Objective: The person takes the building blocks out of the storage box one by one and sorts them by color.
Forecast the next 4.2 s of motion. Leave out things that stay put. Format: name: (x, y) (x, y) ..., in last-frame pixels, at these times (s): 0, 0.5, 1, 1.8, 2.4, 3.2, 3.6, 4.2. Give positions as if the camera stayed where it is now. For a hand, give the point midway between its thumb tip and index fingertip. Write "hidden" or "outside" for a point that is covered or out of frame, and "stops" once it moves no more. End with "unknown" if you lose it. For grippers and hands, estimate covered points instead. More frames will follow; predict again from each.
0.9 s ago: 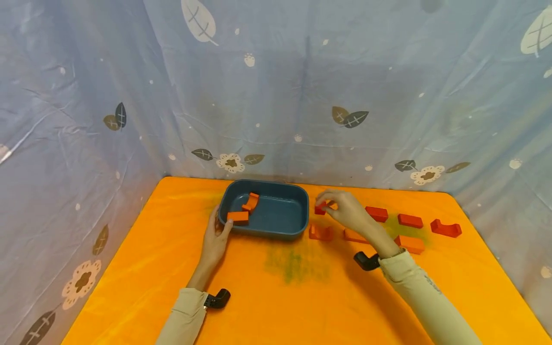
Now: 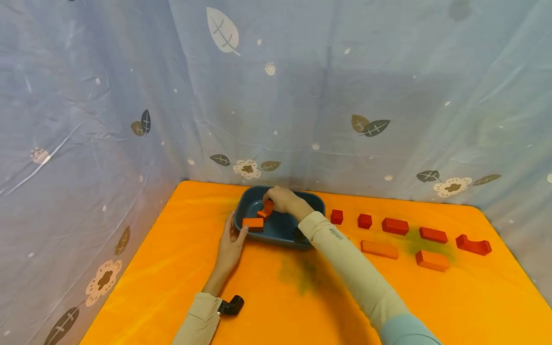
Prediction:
orange arch block: (267, 209) (275, 211) (326, 200) (462, 245) (479, 267) stops
right hand: (270, 205) (276, 207) (334, 198) (477, 245) (492, 269) (442, 242) (385, 222) (288, 216)

